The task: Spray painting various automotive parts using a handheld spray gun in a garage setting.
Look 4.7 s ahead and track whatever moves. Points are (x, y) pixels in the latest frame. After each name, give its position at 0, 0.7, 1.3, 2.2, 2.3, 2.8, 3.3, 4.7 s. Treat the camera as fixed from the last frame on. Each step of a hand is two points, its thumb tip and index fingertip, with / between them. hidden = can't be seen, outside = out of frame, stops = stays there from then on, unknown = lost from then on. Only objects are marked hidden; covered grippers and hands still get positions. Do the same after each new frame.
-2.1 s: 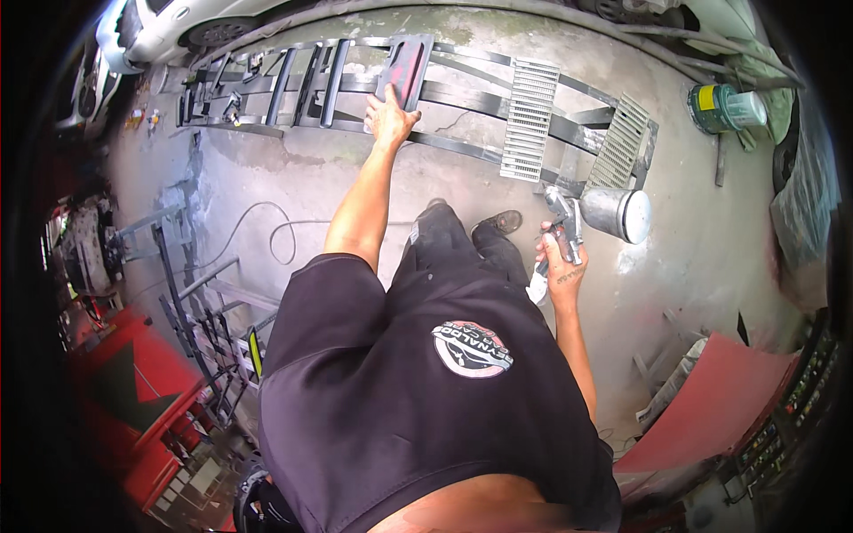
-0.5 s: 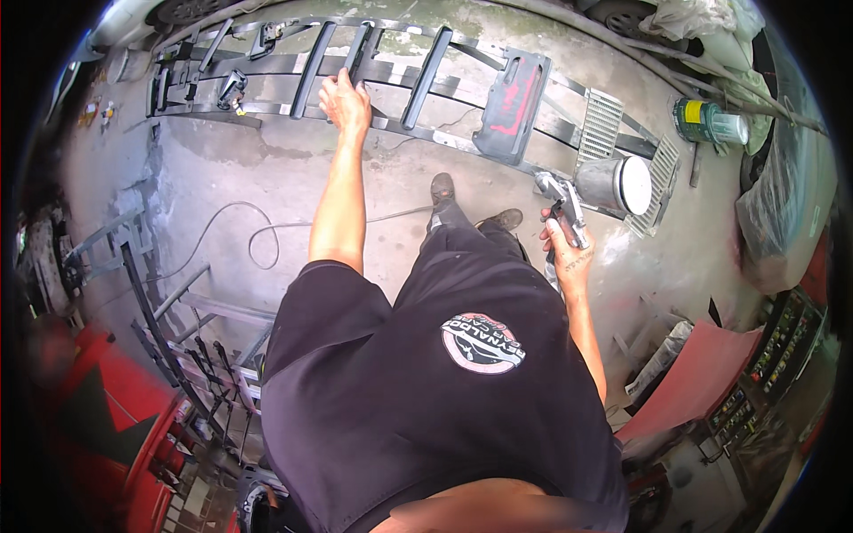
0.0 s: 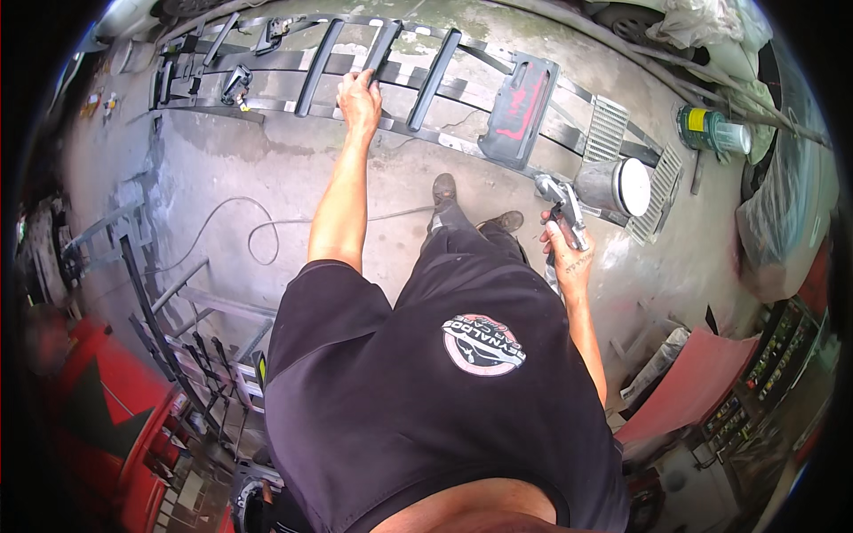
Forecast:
silver spray gun with paint cup: (586, 196) (584, 195) (586, 196) (625, 174) (613, 179) (601, 130) (569, 162) (561, 97)
narrow black trim bar: (319, 67) (317, 54) (338, 51) (336, 63) stops
long black air hose: (380, 219) (380, 219) (380, 219) (535, 264) (536, 267) (502, 255) (514, 309) (496, 240)
left hand: (374, 84)/(370, 70) (321, 82)/(313, 68) (338, 82)/(333, 64) (533, 251)/(533, 239) (535, 255)/(535, 243) (484, 245)/(491, 236) (472, 268)/(488, 263) (450, 248)/(467, 243)
right hand: (551, 224)/(548, 215) (551, 227)/(552, 214) (555, 225)/(554, 215) (604, 205)/(607, 195) (595, 213)/(600, 201) (575, 152)/(586, 148) (538, 187)/(556, 183) (532, 117)/(551, 116)

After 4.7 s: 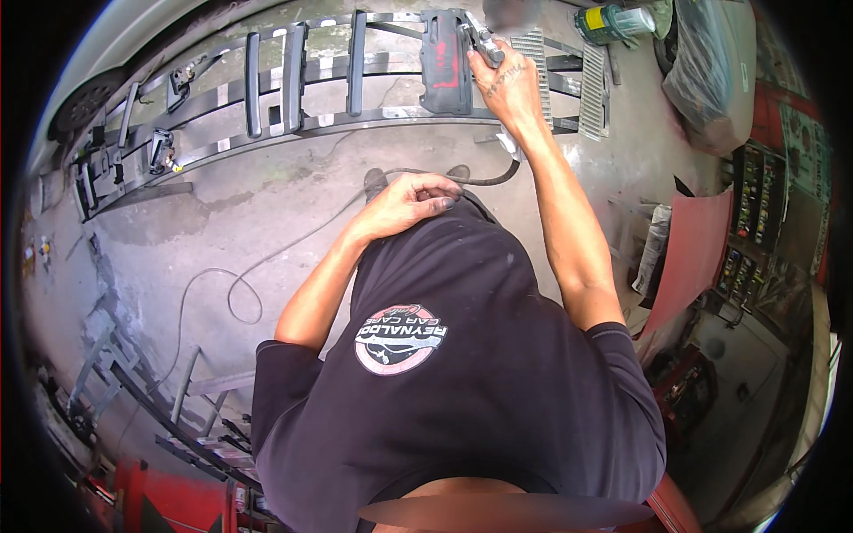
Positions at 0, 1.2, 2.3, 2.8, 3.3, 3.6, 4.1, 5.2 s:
silver spray gun with paint cup: (490, 32) (514, 61) (524, 78) (516, 104) (529, 112) (544, 130) (560, 127) (572, 96)
long black air hose: (480, 183) (496, 221) (490, 229) (511, 258) (519, 266) (535, 275) (556, 257) (565, 207)
left hand: (446, 205)/(457, 194) (509, 160)/(520, 159) (519, 175)/(526, 179) (520, 208)/(528, 208) (535, 212)/(543, 213) (520, 218)/(529, 216) (559, 164)/(575, 153) (447, 222)/(439, 215)
right hand: (472, 57)/(486, 52) (491, 86)/(507, 83) (504, 107)/(517, 107) (497, 139)/(512, 130) (513, 147)/(524, 140) (526, 167)/(536, 167) (550, 175)/(551, 166) (579, 125)/(570, 104)

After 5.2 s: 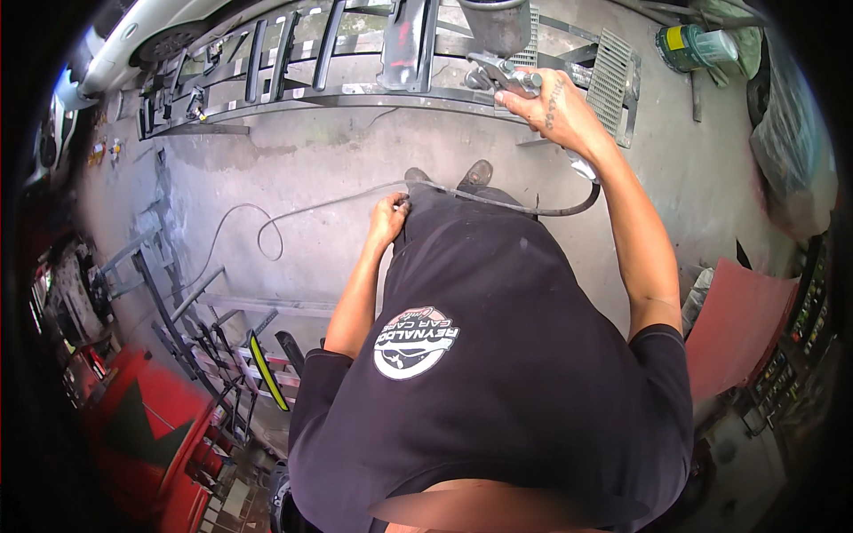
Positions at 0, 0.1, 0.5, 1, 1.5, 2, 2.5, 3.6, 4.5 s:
silver spray gun with paint cup: (498, 59) (507, 28) (512, 10) outside outside (427, 70) outside (536, 49) (484, 130)
long black air hose: (482, 200) (481, 192) (468, 171) (430, 159) (433, 175) (461, 205) (453, 178) (443, 194) (323, 207)
left hand: (408, 204)/(406, 196) (408, 205)/(406, 198) (416, 201)/(416, 192) (416, 206)/(415, 198) (420, 205)/(419, 197) (421, 205)/(419, 197) (421, 207)/(419, 199) (394, 170)/(398, 164) (337, 162)/(345, 158)
right hand: (496, 92)/(510, 73) (498, 53)/(514, 40) (498, 34)/(518, 36) outside (429, 5)/outside (441, 103)/(452, 90) (473, 14)/(492, 5) (505, 73)/(527, 76) (435, 136)/(444, 153)

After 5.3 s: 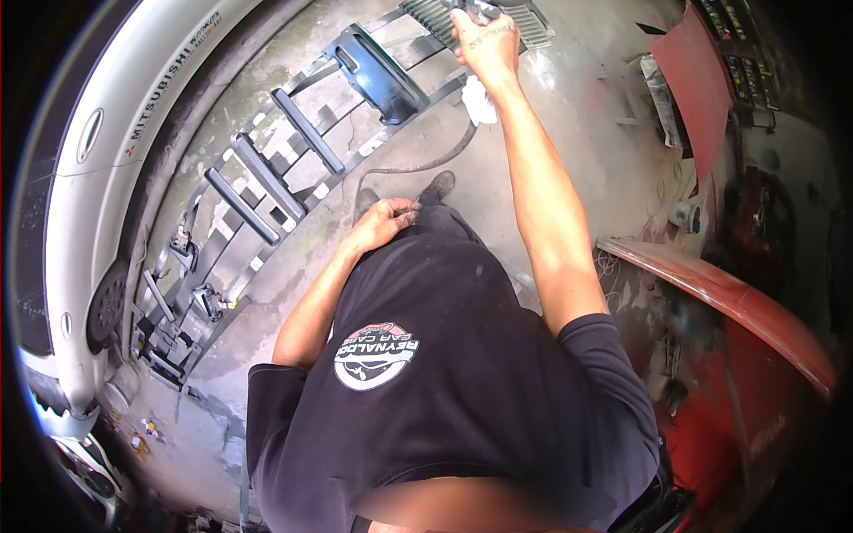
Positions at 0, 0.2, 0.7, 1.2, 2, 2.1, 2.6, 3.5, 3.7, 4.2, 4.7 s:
silver spray gun with paint cup: (477, 9) (547, 67) (478, 0) (555, 30) (576, 58) (565, 23) (571, 48) (620, 71) (620, 52) (606, 36) outside
long black air hose: (413, 169) (466, 211) (411, 153) (458, 167) (506, 171) (497, 145) (482, 175) (620, 177) (612, 145) (597, 95) (584, 55)
left hand: (414, 217)/(418, 209) (429, 214)/(437, 205) (447, 228)/(461, 214) (452, 222)/(467, 211) (528, 212)/(539, 194) (537, 226)/(552, 203) (535, 295)/(557, 257) (545, 165)/(538, 156) (565, 156)/(558, 146) (529, 126)/(520, 124) (540, 105)/(535, 105)
right hand: (456, 18)/(464, 17) (517, 81)/(516, 92) (461, 13)/(466, 23) (519, 42)/(525, 50) (545, 64)/(546, 69) (535, 34)/(538, 40) (544, 58)/(546, 63) (619, 89)/(612, 91) (625, 73)/(619, 67) (624, 53)/(613, 45) outside

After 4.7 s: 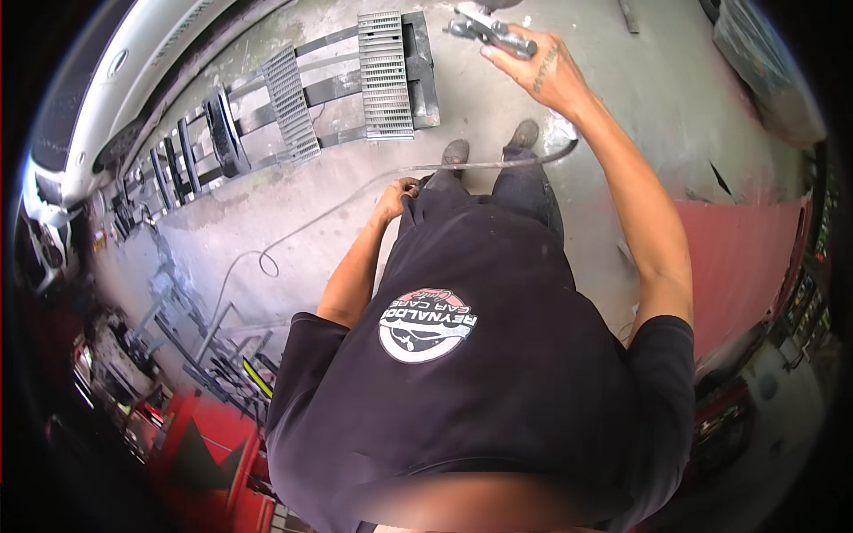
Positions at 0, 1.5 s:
silver spray gun with paint cup: (489, 27) (400, 5)
long black air hose: (473, 165) (537, 137)
left hand: (417, 191)/(420, 186) (498, 172)/(486, 163)
right hand: (488, 56)/(495, 45) (423, 43)/(422, 24)

